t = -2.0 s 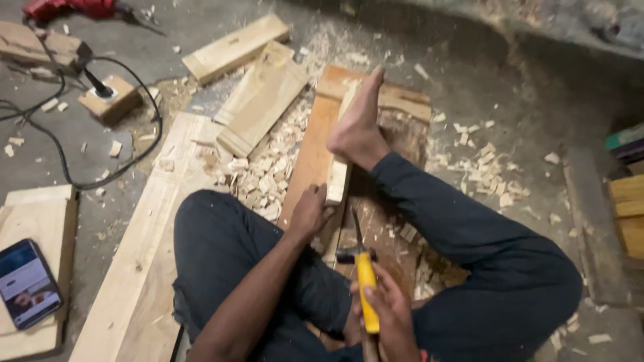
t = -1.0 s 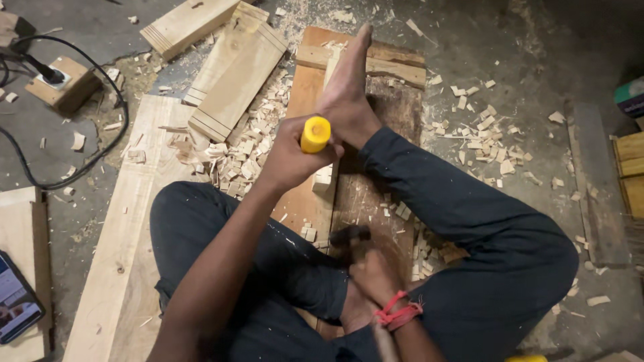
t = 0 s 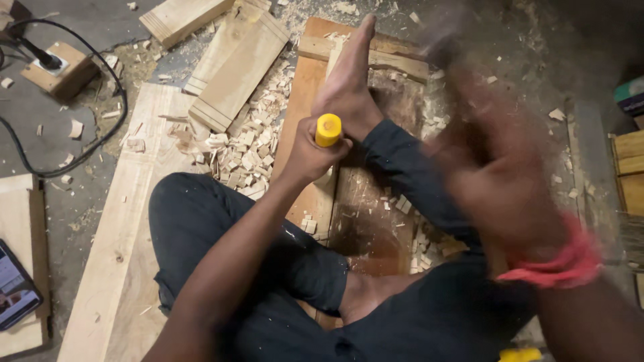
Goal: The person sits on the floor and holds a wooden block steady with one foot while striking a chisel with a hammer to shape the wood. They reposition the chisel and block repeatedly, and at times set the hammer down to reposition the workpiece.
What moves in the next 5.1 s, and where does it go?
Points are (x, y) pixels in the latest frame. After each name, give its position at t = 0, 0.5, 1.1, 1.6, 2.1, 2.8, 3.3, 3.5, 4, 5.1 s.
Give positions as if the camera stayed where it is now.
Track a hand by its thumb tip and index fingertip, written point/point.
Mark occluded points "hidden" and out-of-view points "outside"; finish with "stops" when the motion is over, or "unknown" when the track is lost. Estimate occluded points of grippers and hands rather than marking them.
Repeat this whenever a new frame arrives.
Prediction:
yellow-handled chisel: (328, 131) (303, 137) (327, 134) (322, 146) (331, 155) (329, 148) (304, 130) (289, 131) (307, 134) (335, 135)
wooden-handled hammer: (465, 126) (393, 150) (509, 119) (406, 113) (361, 170) (426, 144) (380, 193) (405, 208) (406, 214) (451, 159)
left hand: (351, 144)/(339, 144) (323, 139)/(320, 142) (347, 147)/(335, 147) (343, 158)/(333, 156) (337, 164)/(336, 148) (347, 163)/(341, 157) (320, 136)/(315, 138) (317, 142)/(310, 146) (331, 146)/(322, 144) (351, 152)/(343, 148)
right hand: (456, 134)/(459, 93) (402, 174)/(387, 136) (452, 113)/(471, 86) (409, 130)/(401, 113) (361, 179)/(364, 165) (390, 143)/(393, 136) (366, 197)/(370, 186) (386, 210)/(386, 198) (386, 217)/(387, 208) (418, 160)/(417, 150)

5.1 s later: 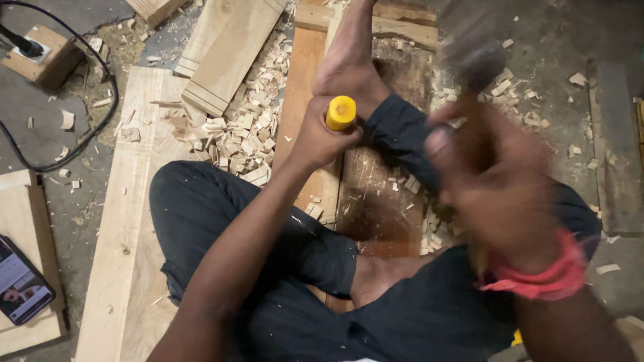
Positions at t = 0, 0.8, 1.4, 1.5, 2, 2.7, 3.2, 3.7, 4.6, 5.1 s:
yellow-handled chisel: (340, 115) (336, 120) (326, 139) (330, 138) (333, 135) (338, 132) (329, 117) (303, 85) (370, 106) (368, 88)
wooden-handled hammer: (473, 141) (542, 71) (360, 144) (359, 145) (361, 157) (377, 145) (380, 173) (438, 230) (445, 236) (440, 232)
left hand: (358, 132)/(350, 128) (357, 136)/(346, 131) (350, 142)/(347, 126) (350, 140)/(344, 120) (347, 141)/(344, 133) (354, 150)/(349, 137) (341, 124)/(336, 122) (339, 96)/(324, 82) (384, 127)/(385, 109) (382, 110)/(379, 95)
right hand: (435, 143)/(434, 131) (444, 89)/(454, 62) (373, 153)/(367, 129) (370, 158)/(367, 138) (364, 161)/(366, 143) (376, 162)/(383, 149) (370, 183)/(379, 174) (412, 227)/(411, 216) (418, 232)/(416, 220) (413, 230)/(411, 218)

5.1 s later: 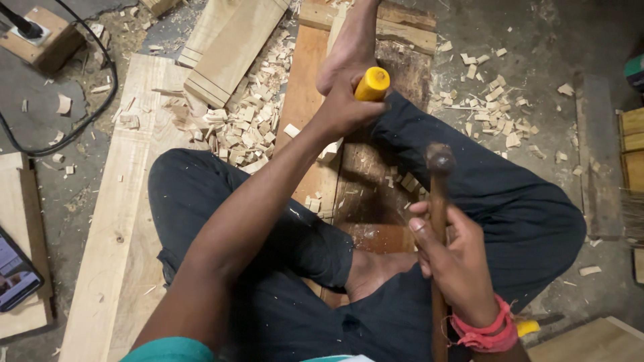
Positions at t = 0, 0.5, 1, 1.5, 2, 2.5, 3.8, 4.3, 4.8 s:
yellow-handled chisel: (371, 86) (368, 95) (368, 110) (358, 125) (354, 123) (352, 89) (370, 101) (365, 112) (367, 98)
wooden-handled hammer: (439, 226) (565, 192) (477, 109) (412, 139) (397, 140) (417, 167) (477, 160) (411, 135) (486, 108)
left hand: (384, 108)/(381, 94) (379, 116)/(379, 98) (378, 133)/(380, 111) (367, 147)/(370, 122) (361, 146)/(365, 130) (380, 104)/(370, 103) (383, 123)/(384, 112) (380, 132)/(385, 114) (380, 121)/(382, 100)
right hand: (413, 224)/(411, 213) (537, 125)/(558, 87) (458, 132)/(463, 100) (414, 154)/(419, 140) (393, 153)/(401, 145) (398, 166)/(402, 161) (445, 158)/(446, 151) (406, 148)/(415, 131) (454, 120)/(461, 111)

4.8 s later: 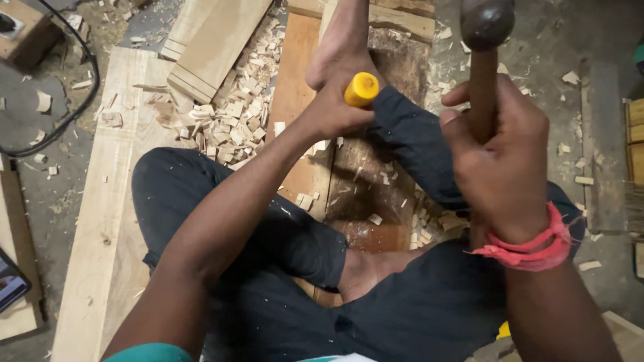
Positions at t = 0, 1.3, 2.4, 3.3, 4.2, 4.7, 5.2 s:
yellow-handled chisel: (360, 90) (346, 123) (262, 102) (303, 123) (295, 116) (322, 98) (373, 91)
wooden-handled hammer: (483, 106) (384, 133) (367, 267) (367, 267) (363, 264) (373, 257) (438, 206)
narrow pale wooden block: (323, 90) (323, 90) (323, 90) (326, 66) (324, 35) stops
left hand: (374, 116)/(376, 93) (356, 142)/(361, 119) (298, 102)/(278, 91) (335, 120)/(322, 111) (332, 120)/(319, 102) (346, 118)/(347, 111) (383, 117)/(383, 109)
right hand: (449, 118)/(456, 109) (387, 143)/(392, 128) (318, 131)/(336, 121) (352, 181)/(355, 175) (347, 215)/(367, 199) (354, 233)/(358, 227) (412, 210)/(426, 160)

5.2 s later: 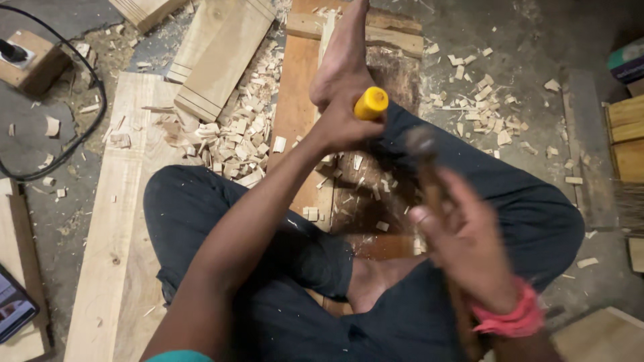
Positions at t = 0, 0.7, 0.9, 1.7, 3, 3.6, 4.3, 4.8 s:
yellow-handled chisel: (370, 105) (359, 114) (353, 119) (357, 102) (364, 109) (357, 114) (353, 119) (351, 117)
wooden-handled hammer: (439, 209) (587, 122) (401, 135) (498, 137) (471, 181) (482, 164) (516, 90) (507, 103)
left hand: (381, 128)/(380, 121) (374, 137)/(370, 131) (373, 141)/(371, 130) (382, 121)/(375, 111) (379, 129)/(378, 111) (372, 135)/(370, 125) (369, 143)/(366, 136) (368, 139)/(362, 135)
right hand: (415, 213)/(425, 166) (541, 111)/(558, 80) (413, 141)/(413, 118) (441, 141)/(445, 126) (425, 174)/(425, 173) (437, 158)/(437, 148) (461, 147)/(451, 123) (447, 116)/(442, 105)

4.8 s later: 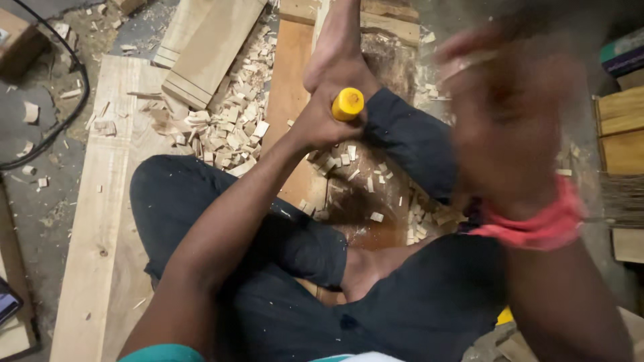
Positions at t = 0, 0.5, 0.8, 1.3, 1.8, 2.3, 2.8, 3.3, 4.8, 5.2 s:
yellow-handled chisel: (347, 105) (342, 95) (336, 119) (329, 108) (282, 75) (305, 107) (320, 102) (324, 102) stops
wooden-handled hammer: (508, 90) (531, 86) (365, 128) (371, 138) (420, 197) (419, 202) (551, 106) (520, 98) (464, 98) (544, 104)
left hand: (364, 128)/(358, 124) (358, 120)/(356, 114) (355, 129)/(355, 111) (352, 120)/(349, 113) (324, 81)/(300, 74) (338, 111)/(320, 112) (348, 112)/(337, 112) (354, 112)/(339, 113) (346, 123)/(337, 117) (346, 120)/(339, 117)
right hand: (447, 103)/(443, 92) (517, 80)/(498, 71) (370, 133)/(375, 116) (366, 147)/(368, 137) (391, 192)/(383, 180) (388, 194)/(382, 180) (464, 112)/(463, 75) (460, 93)/(467, 48) (432, 102)/(441, 77) (358, 93)/(357, 83)

